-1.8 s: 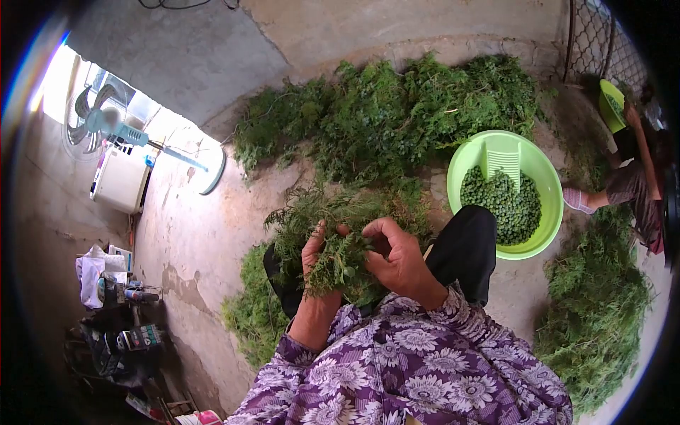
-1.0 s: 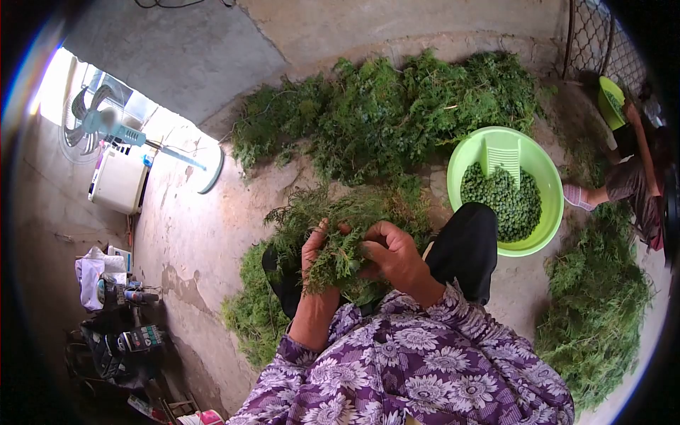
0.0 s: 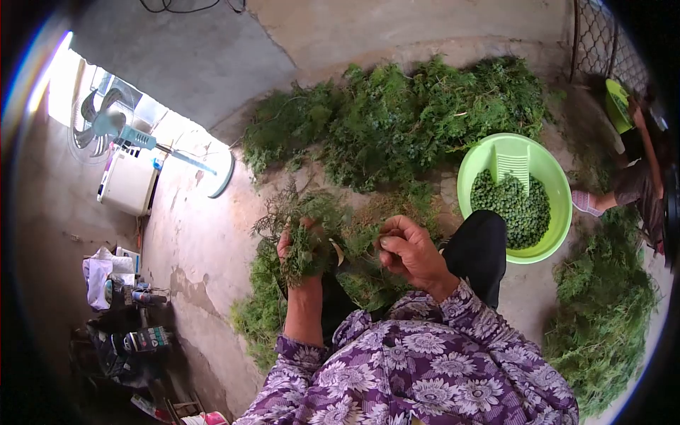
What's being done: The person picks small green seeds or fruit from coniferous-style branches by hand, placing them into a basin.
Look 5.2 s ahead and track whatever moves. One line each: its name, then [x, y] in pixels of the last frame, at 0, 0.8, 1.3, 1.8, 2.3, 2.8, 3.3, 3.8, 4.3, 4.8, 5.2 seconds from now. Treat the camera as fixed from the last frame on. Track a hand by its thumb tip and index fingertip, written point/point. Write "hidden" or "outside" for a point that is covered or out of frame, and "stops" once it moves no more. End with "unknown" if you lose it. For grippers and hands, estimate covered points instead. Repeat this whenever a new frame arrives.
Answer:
green conifer branch with a forked woody stem: [304, 236] [327, 239] [332, 235] [330, 241] [323, 236] [341, 237] [348, 244] [349, 246] [351, 244] [370, 252] [379, 256]
left hand: [287, 223]/[300, 221] [301, 235]/[318, 227] [312, 227]/[329, 218] [314, 228]/[332, 225] [304, 219]/[318, 213] [324, 221]/[338, 216] [330, 220]/[341, 220] [332, 225]/[340, 226] [328, 228]/[348, 224] [353, 234]/[359, 236] [363, 238]/[369, 236]
right hand: [387, 236]/[384, 234] [374, 228]/[360, 223] [374, 235]/[373, 245] [383, 234]/[377, 239] [538, 178]/[543, 170] [383, 249]/[386, 234] [373, 277]/[374, 278] [374, 263]/[367, 235] [380, 233]/[382, 239] [387, 229]/[387, 237] [402, 223]/[401, 229]

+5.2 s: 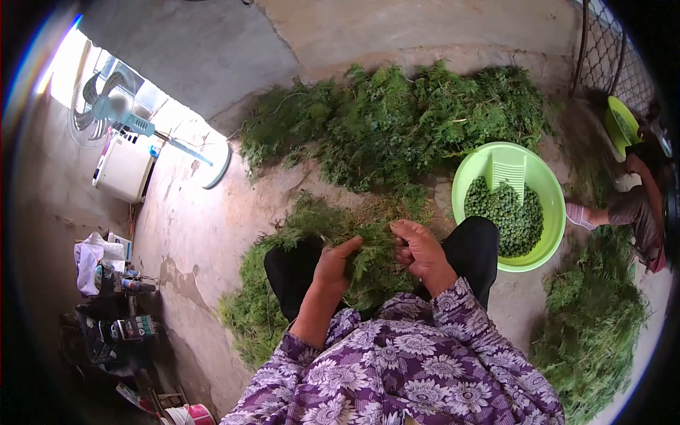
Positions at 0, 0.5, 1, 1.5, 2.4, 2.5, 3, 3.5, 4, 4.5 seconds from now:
green conifer branch with a forked woody stem: [371, 255] [373, 253] [377, 248] [380, 221] hidden hidden hidden hidden hidden hidden
left hand: [357, 236]/[362, 235] [341, 249]/[341, 237] [348, 244]/[353, 236] [305, 213]/[296, 194] [316, 209]/[311, 196] [319, 203]/[314, 191] [323, 183]/[319, 175] [314, 179]/[310, 172] [312, 177]/[308, 170] [335, 170]/[332, 165]
right hand: [396, 224]/[394, 229] [412, 214]/[397, 229] [399, 216]/[380, 230] [409, 233]/[401, 231] [478, 193]/[464, 196] [490, 187]/[471, 186] [501, 192]/[490, 182] [367, 247]/[374, 253] [367, 248]/[374, 250] [365, 203]/[369, 200]

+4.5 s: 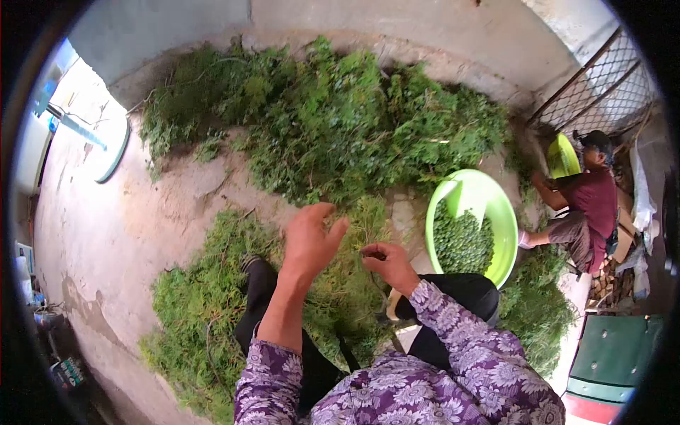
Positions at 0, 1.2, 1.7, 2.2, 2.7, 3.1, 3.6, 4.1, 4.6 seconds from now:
green conifer sprig with small cones: hidden [389, 202] [393, 196] [385, 197] [387, 203] [390, 207] [390, 223] [395, 220] [397, 216]
left hand: [343, 223]/[330, 209] [359, 190]/[365, 186] [382, 187]/[376, 184] [377, 185]/[373, 185] [376, 191]/[374, 190] [375, 190]/[372, 190] [373, 203]/[366, 213] [377, 202]/[375, 209] [386, 197]/[382, 211]
right hand: [366, 261]/[365, 252] [440, 170]/[435, 168] [405, 194]/[402, 179] [401, 188]/[402, 173] [401, 189]/[399, 175] [425, 176]/[424, 167] [430, 174]/[425, 170] [405, 190]/[397, 185] [403, 175]/[405, 172]

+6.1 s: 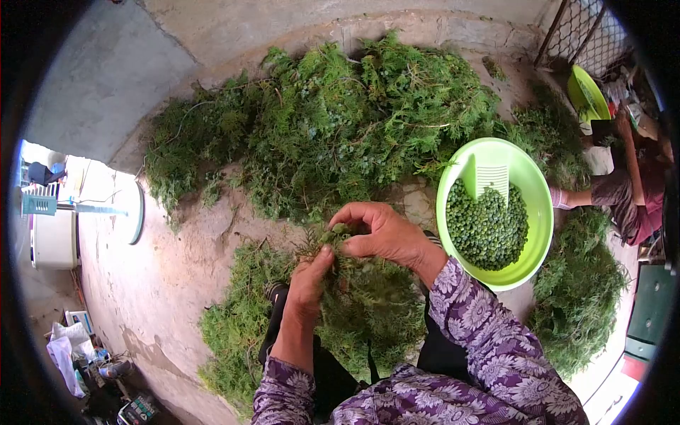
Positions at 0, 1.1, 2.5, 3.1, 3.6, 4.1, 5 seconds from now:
green conifer sprig with small cones: [346, 260] [334, 250] [326, 250] [331, 249] [339, 262] [338, 264] [335, 274]
left hand: [325, 246]/[336, 247] [321, 240]/[325, 229] [311, 244]/[307, 237] [319, 245]/[314, 238] [326, 256]/[329, 248] [323, 257]/[327, 249] [326, 265]/[333, 253]
right hand: [342, 249]/[333, 228] [335, 240]/[337, 227] [342, 218]/[341, 224] [344, 230]/[343, 224] [358, 201]/[352, 201] [339, 237]/[334, 233] [332, 261]/[335, 261]

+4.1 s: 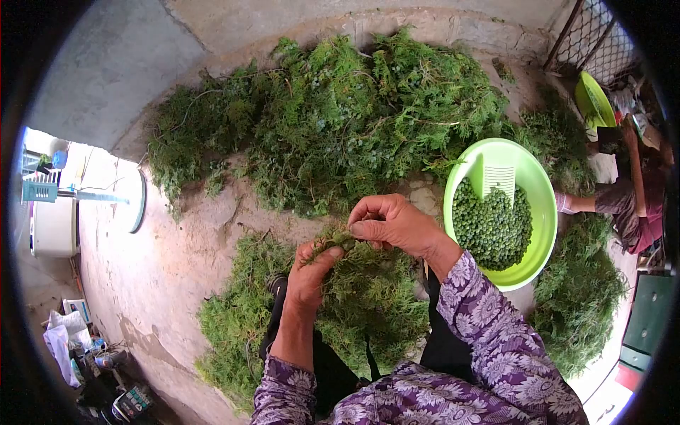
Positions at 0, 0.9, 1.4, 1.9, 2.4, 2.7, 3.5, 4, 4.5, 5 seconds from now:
green conifer sprig with small cones: [351, 257] [347, 268] [349, 287] [345, 276] [345, 279] [340, 249] [333, 244] [329, 251] stops
left hand: [335, 250]/[338, 241] [338, 258]/[345, 245] [325, 267]/[342, 264] [336, 261]/[343, 254] [320, 254]/[335, 255] [304, 236]/[318, 233] [310, 227]/[325, 225] [309, 227]/[325, 231] [318, 231]/[318, 234] [317, 232]/[320, 235]
right hand: [354, 229]/[348, 225] [346, 254]/[348, 254] [361, 218]/[358, 227] [341, 249]/[340, 244] [382, 184]/[381, 191] [489, 175]/[488, 164] [330, 254]/[331, 221] [326, 253]/[323, 226] [333, 244]/[333, 221] [333, 241]/[331, 222]

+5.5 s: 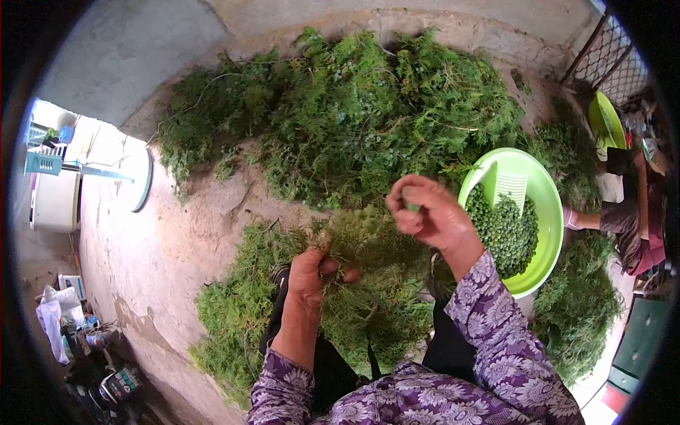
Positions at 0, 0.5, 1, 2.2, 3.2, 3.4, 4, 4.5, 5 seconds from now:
green conifer sprig with small cones: [356, 242] [345, 230] [344, 230] [351, 231] [349, 239] [352, 240] [354, 238] [359, 243] [354, 246]
left hand: [321, 235]/[336, 238] [284, 232]/[311, 236] [326, 230]/[338, 224] [361, 236]/[358, 219] [329, 233]/[332, 224] [333, 233]/[335, 224] [338, 232]/[334, 222] [350, 235]/[347, 227] [340, 239]/[332, 231]
right hand: [404, 198]/[399, 198] [471, 180]/[474, 167] [366, 241]/[360, 221] [369, 228]/[370, 217] [376, 211]/[368, 211] [375, 203]/[358, 213] [378, 207]/[369, 208] [370, 208]/[370, 208] [394, 186]/[389, 189]

